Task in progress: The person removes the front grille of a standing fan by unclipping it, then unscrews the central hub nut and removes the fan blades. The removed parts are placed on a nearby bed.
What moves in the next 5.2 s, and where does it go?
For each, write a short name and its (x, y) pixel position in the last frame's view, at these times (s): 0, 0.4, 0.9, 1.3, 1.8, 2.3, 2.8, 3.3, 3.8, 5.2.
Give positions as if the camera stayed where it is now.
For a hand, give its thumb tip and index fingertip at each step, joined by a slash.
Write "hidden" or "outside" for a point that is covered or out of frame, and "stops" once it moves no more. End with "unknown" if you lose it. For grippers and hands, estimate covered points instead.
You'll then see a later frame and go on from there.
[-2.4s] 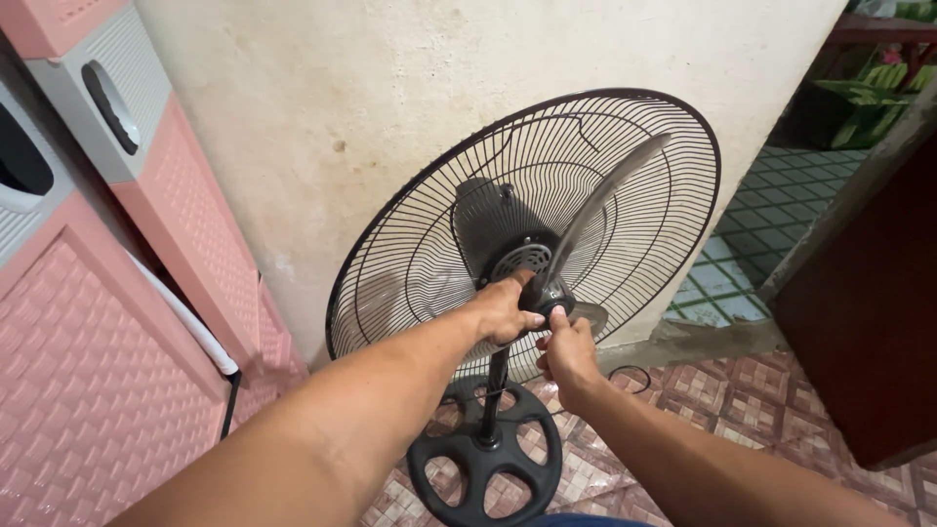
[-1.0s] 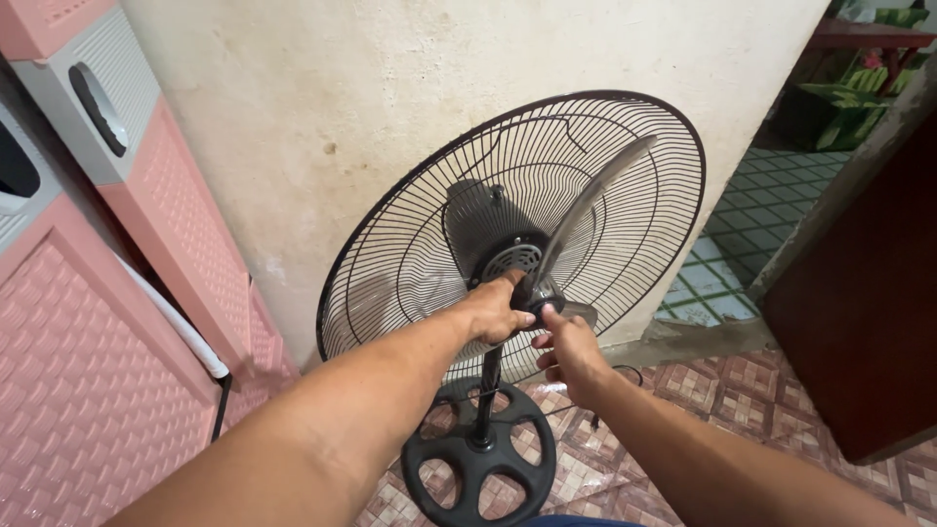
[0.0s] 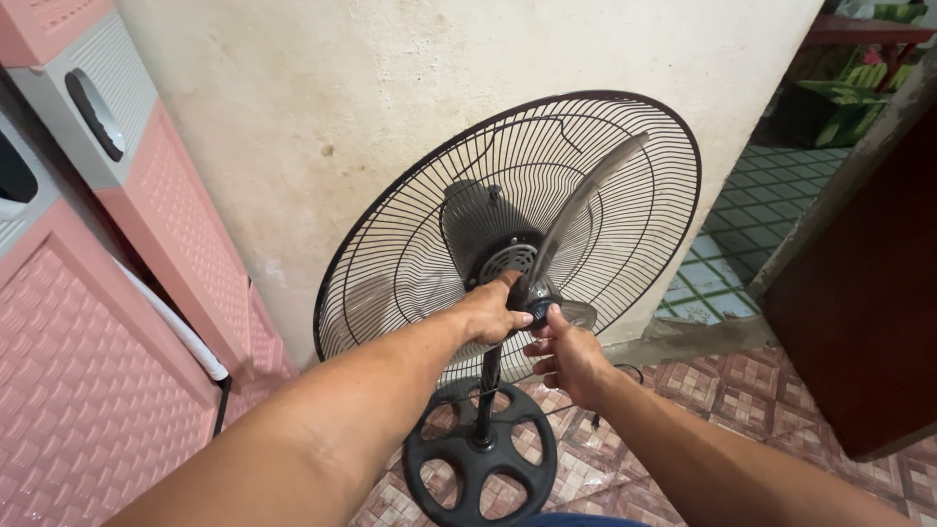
right hand: (550, 309)/(537, 335) (551, 309)/(531, 338) (548, 309)/(534, 337) (549, 308)/(531, 338) (547, 310)/(533, 336) (547, 309)/(530, 337) (543, 309)/(535, 332) (548, 309)/(538, 332) (534, 313)/(534, 328) (543, 307)/(551, 315)

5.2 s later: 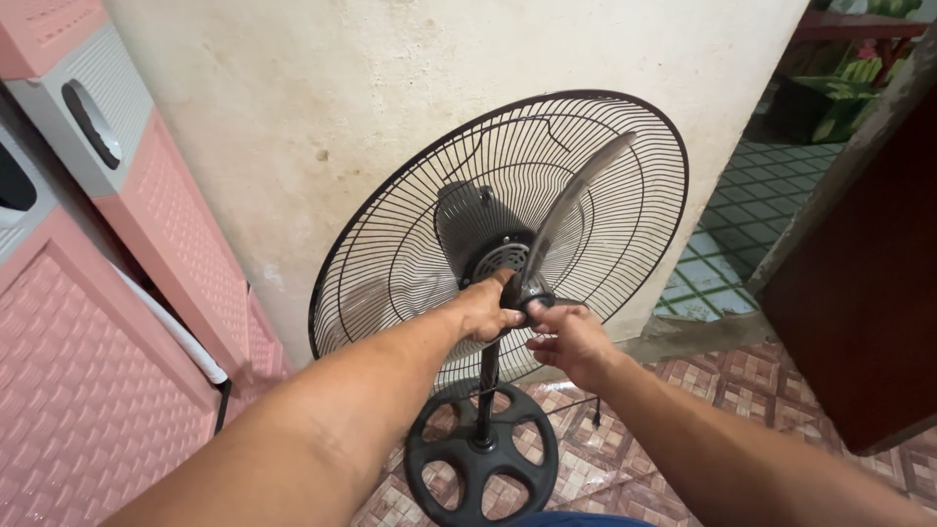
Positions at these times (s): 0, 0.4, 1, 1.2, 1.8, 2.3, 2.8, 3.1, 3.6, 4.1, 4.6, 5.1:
round black hub nut: (534, 309) (534, 313) (532, 312) (535, 309) (534, 312) (535, 312) (536, 312) (533, 314) (537, 314) (541, 323) (547, 323) (558, 302)
translucent gray three-blade fan propeller: (524, 291) (526, 293) (525, 291) (528, 293) (527, 293) (527, 292) (528, 292) (525, 292) (525, 291) (525, 294) (522, 295) (503, 289)
left hand: (521, 321)/(518, 279) (524, 321)/(515, 276) (522, 321)/(519, 282) (524, 321)/(518, 280) (524, 322)/(520, 280) (523, 322)/(519, 282) (524, 321)/(517, 276) (523, 322)/(516, 277) (527, 321)/(515, 278) (521, 319)/(500, 265) (511, 318)/(491, 275) (550, 292)/(530, 292)
right hand: (539, 306)/(547, 314) (546, 306)/(534, 333) (542, 307)/(527, 337) (534, 308)/(528, 331) (546, 307)/(526, 335) (546, 306)/(525, 335) (549, 305)/(523, 338) (541, 304)/(533, 327) (553, 308)/(537, 319) (557, 318)/(550, 320) (558, 323)/(556, 321) (568, 309)/(558, 288)

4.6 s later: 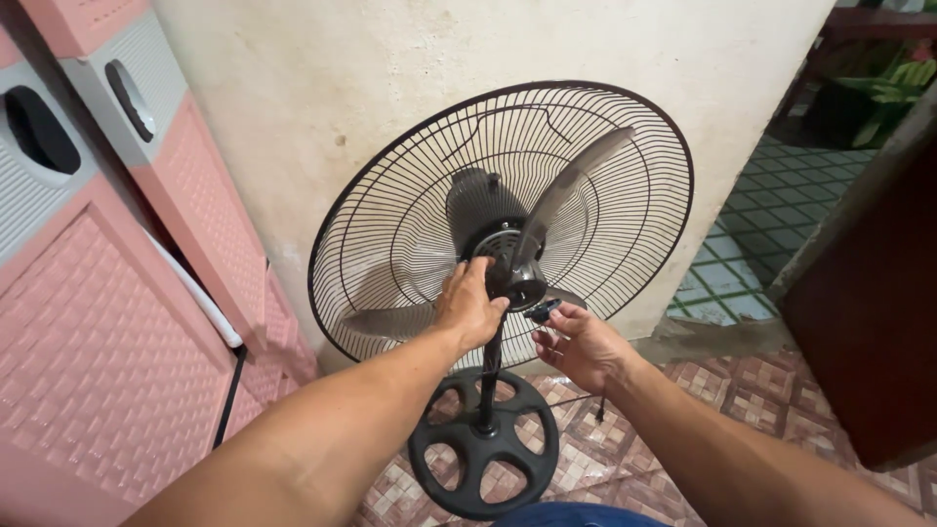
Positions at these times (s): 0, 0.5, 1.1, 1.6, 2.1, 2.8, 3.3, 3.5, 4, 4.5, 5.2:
round black hub nut: (542, 310) (547, 288) (540, 290) (445, 358) (296, 489) outside outside outside outside outside outside
translucent gray three-blade fan propeller: (518, 281) (499, 275) stops
left hand: (506, 303)/(489, 260) (544, 278)/(525, 279) (581, 310)/(539, 276) (456, 373)/(442, 358) outside outside outside outside outside outside outside
right hand: (552, 311)/(551, 309) (561, 297)/(553, 276) (584, 301)/(548, 263) (475, 369)/(456, 357) (325, 503)/(293, 493) outside outside outside outside outside outside/(118, 525)

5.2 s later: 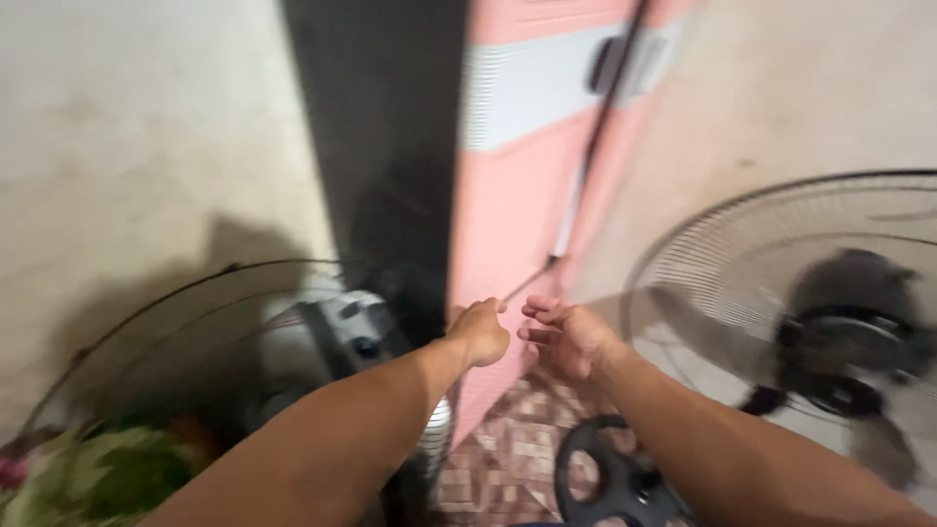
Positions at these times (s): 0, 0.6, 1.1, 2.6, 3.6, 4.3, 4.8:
translucent gray three-blade fan propeller: (837, 373) (837, 373) (837, 373) (872, 421) (863, 421) stops
left hand: (495, 332)/(502, 306) (809, 413)/(798, 372) (885, 419)/(871, 358) (918, 433)/(905, 384) (920, 458)/(901, 384) (935, 459)/(904, 386) (931, 453)/(904, 383)
right hand: (542, 317)/(529, 303) (894, 446)/(872, 423) outside (913, 448)/outside (903, 440)/outside (907, 438)/outside (912, 436)/outside

